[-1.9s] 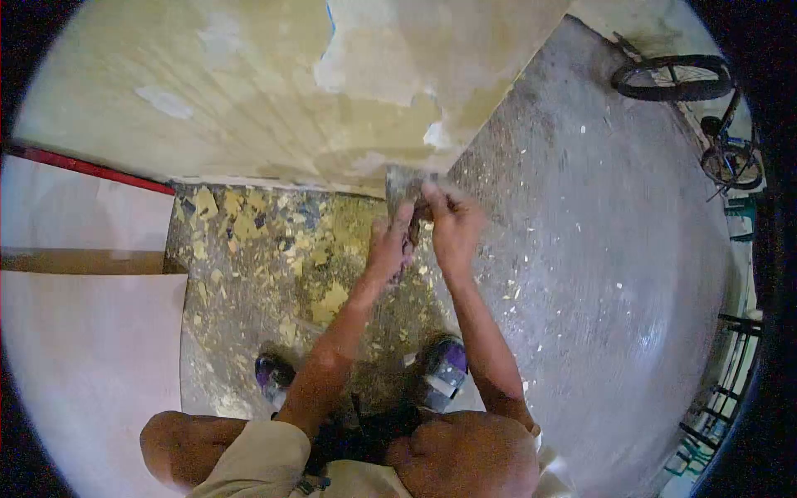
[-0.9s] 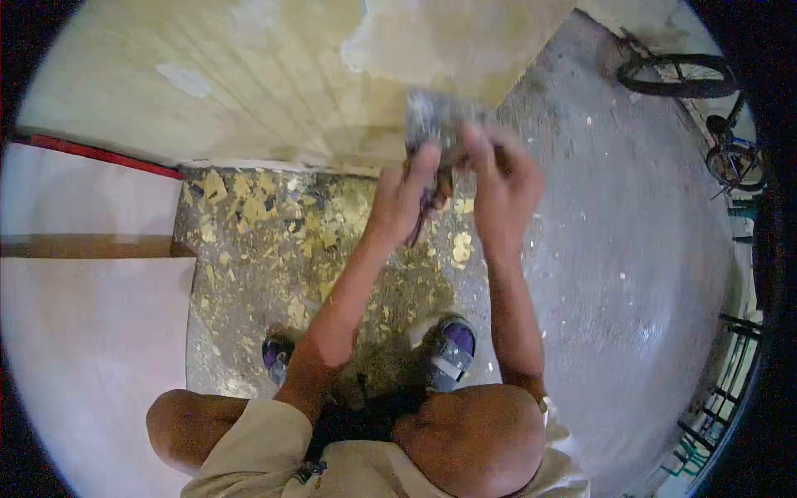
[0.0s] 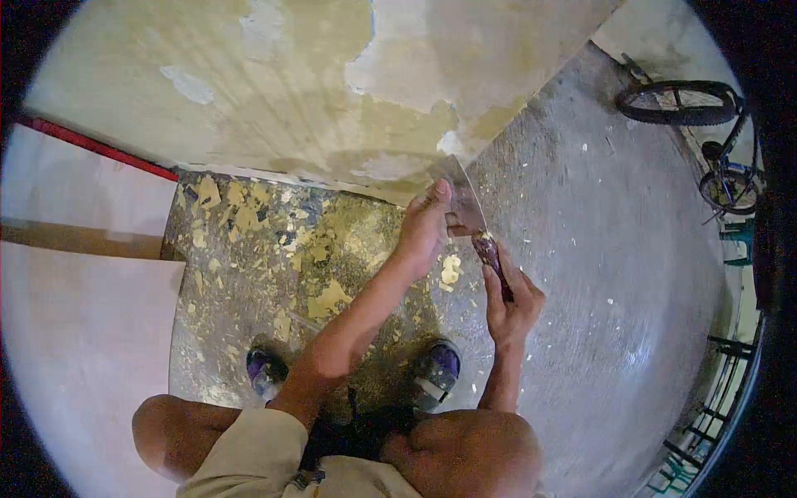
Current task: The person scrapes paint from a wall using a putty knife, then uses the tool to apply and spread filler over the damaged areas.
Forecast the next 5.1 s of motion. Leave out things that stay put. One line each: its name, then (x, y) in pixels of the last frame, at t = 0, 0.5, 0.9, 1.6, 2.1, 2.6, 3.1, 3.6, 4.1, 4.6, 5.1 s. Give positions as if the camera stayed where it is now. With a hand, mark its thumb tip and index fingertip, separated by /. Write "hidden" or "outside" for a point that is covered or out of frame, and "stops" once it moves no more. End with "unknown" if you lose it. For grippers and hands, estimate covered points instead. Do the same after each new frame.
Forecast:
putty knife with dark red handle: (476, 228) (479, 252) (481, 232) (477, 233) (470, 228) (475, 237) (484, 231) (506, 234) (483, 185) (546, 207) (461, 165)
left hand: (439, 178)/(465, 188) (426, 193)/(449, 187) (444, 180)/(467, 195) (435, 176)/(454, 191) (432, 192)/(447, 201) (443, 182)/(458, 196) (443, 175)/(459, 184) (460, 172)/(477, 191) (458, 149)/(487, 165) (504, 151)/(535, 170) (406, 145)/(444, 131)
right hand: (489, 271)/(499, 247) (495, 290)/(505, 264) (487, 278)/(505, 252) (481, 270)/(496, 249) (483, 269)/(499, 249) (485, 282)/(502, 257) (490, 279)/(509, 252) (517, 285)/(534, 265) (518, 267)/(534, 236) (585, 287)/(605, 244) (536, 234)/(517, 177)

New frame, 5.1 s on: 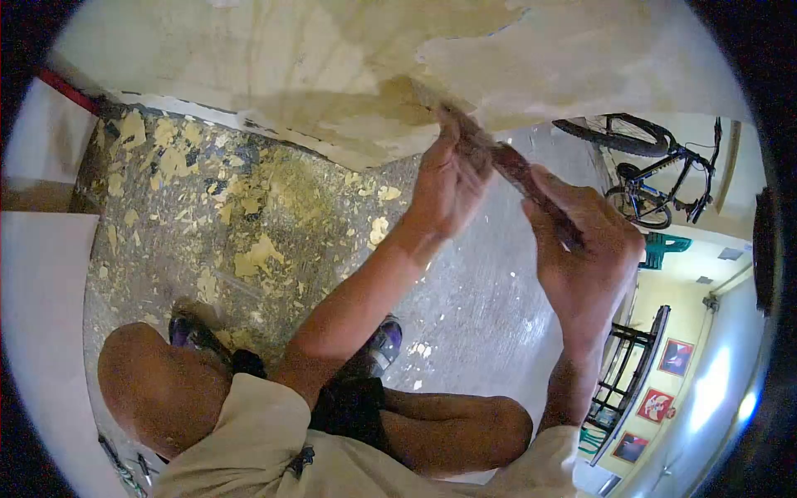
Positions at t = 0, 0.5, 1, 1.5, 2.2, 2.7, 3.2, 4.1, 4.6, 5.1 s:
putty knife with dark red handle: (494, 152) (563, 190) (384, 169) (400, 166) (378, 163) (346, 114) (383, 107) (389, 97) (422, 114) (415, 90)
left hand: (429, 117)/(466, 115) (510, 130)/(537, 151) (350, 141)/(371, 147) (396, 133)/(404, 130) (328, 192)/(329, 162) (278, 146)/(262, 114) (360, 106)/(287, 118) (388, 108)/(297, 129) (434, 127)/(348, 123) (435, 110)/(315, 116)
right hand: (551, 215)/(556, 179) (592, 250)/(605, 214) (414, 199)/(407, 170) (399, 201)/(406, 188) (372, 183)/(372, 163) (404, 112)/(388, 94) (427, 117)/(410, 93) (419, 105)/(398, 82) (437, 124)/(425, 98) (443, 106)/(410, 64)

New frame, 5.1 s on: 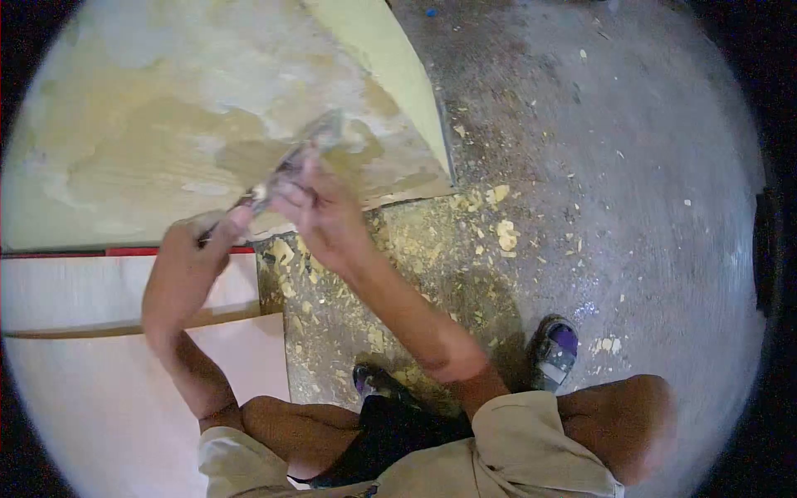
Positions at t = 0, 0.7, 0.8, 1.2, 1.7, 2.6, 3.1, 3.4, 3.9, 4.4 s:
putty knife with dark red handle: (274, 184) (279, 181) (272, 179) (249, 184) (294, 175) (361, 199) (352, 157) (338, 156) (347, 161) (348, 155)
left hand: (246, 212)/(232, 249) (254, 210)/(218, 262) (251, 206)/(212, 254) (226, 205)/(217, 245) (266, 196)/(239, 226) (309, 170)/(333, 159) (284, 147)/(318, 131) (283, 146)/(313, 132) (288, 142)/(320, 131) (294, 144)/(321, 131)
right hand: (318, 158)/(293, 151) (322, 157)/(298, 163) (317, 152)/(297, 157) (298, 149)/(270, 156) (328, 160)/(317, 155) (355, 207)/(371, 177) (421, 225)/(428, 181) (401, 220)/(410, 178) (404, 223)/(416, 184) (412, 226)/(425, 183)

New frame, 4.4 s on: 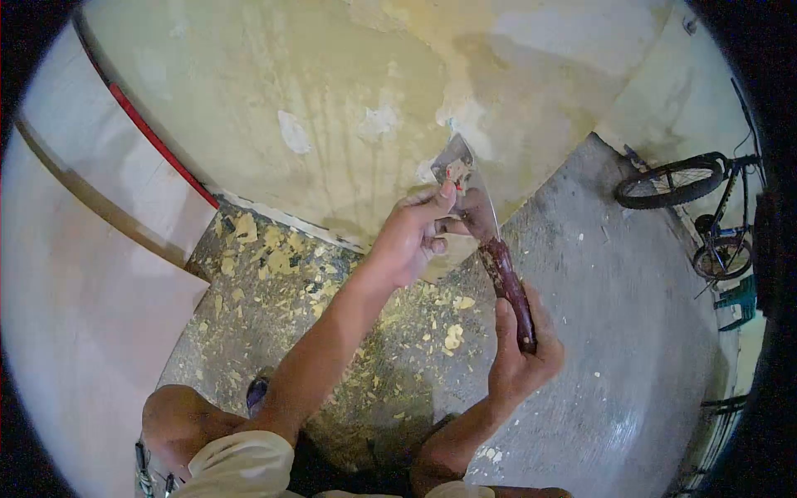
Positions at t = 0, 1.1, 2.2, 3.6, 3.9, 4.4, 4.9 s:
putty knife with dark red handle: (488, 237) (515, 215) (502, 229) (354, 194) (343, 184) (356, 191) (388, 147)
left hand: (454, 194)/(464, 198) (461, 186)/(475, 180) (455, 185)/(471, 191) (339, 248)/(334, 252) (324, 216)/(308, 244) (341, 221)/(326, 254) (369, 185)/(348, 226)
right hand: (502, 308)/(527, 289) (547, 288)/(574, 266) (523, 298)/(549, 276) (383, 181)/(382, 180) (380, 167)/(379, 169) (392, 164)/(395, 181) (438, 112)/(433, 123)

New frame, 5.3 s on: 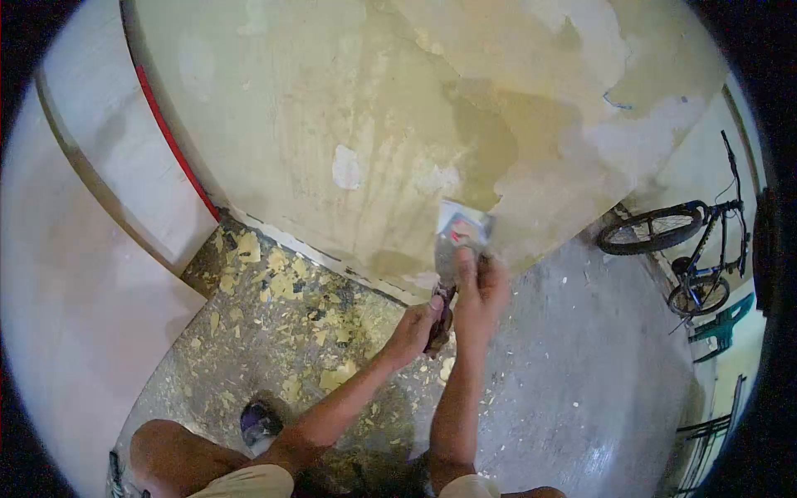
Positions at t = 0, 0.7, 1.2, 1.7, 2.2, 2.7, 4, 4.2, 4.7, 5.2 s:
putty knife with dark red handle: (448, 276) (515, 277) (587, 212) (572, 183) (578, 166) (573, 167) (530, 215) (498, 233) (506, 189) (557, 190)
left hand: (436, 294)/(442, 329) (480, 244)/(498, 266) (533, 154)/(553, 186) (518, 130)/(540, 159) (516, 100)/(535, 139) (511, 99)/(530, 138) (480, 207)/(487, 201) (476, 269)/(466, 244) (471, 235)/(477, 274) (510, 217)/(526, 266)
right hand: (464, 252)/(467, 246) (543, 329)/(550, 299) (632, 282)/(645, 256) (629, 269)/(629, 238) (636, 258)/(636, 224) (632, 262)/(629, 226) (513, 252)/(534, 218) (512, 225)/(498, 222) (528, 172)/(507, 179) (587, 162)/(551, 166)

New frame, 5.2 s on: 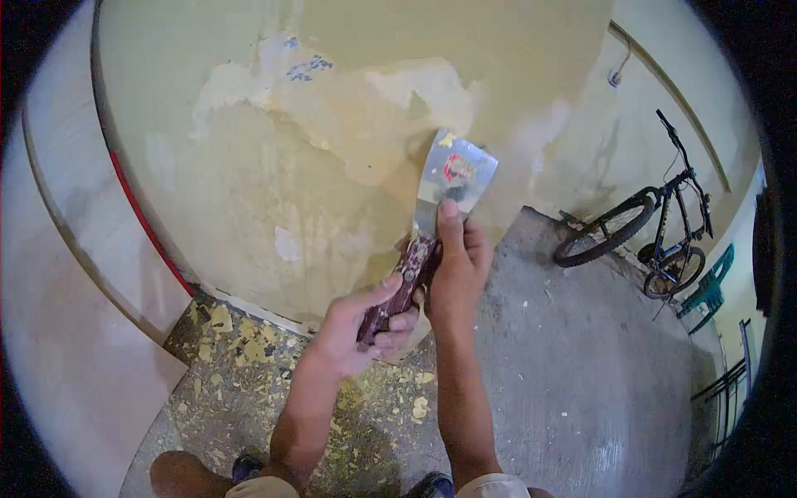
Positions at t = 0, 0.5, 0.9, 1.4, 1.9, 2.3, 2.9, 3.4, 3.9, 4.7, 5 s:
putty knife with dark red handle: (427, 237) (434, 248) (449, 238) (450, 246) (460, 206) (441, 236) (459, 233) (478, 227) (491, 234) (463, 243) (470, 201)
left hand: (387, 266)/(413, 300) (402, 283)/(427, 316) (417, 275)/(443, 315) (421, 280)/(441, 322) (425, 240)/(443, 287) (411, 275)/(426, 316) (430, 267)/(451, 311) (444, 275)/(474, 317) (467, 286)/(508, 319) (432, 279)/(455, 327) (433, 235)/(457, 280)
right hand: (450, 206)/(425, 217) (459, 219)/(436, 236) (473, 206)/(448, 224) (474, 210)/(458, 233) (486, 174)/(470, 198) (466, 205)/(452, 225) (485, 191)/(467, 202) (502, 187)/(490, 206) (508, 194)/(495, 204) (488, 201)/(480, 228) (489, 160)/(482, 179)

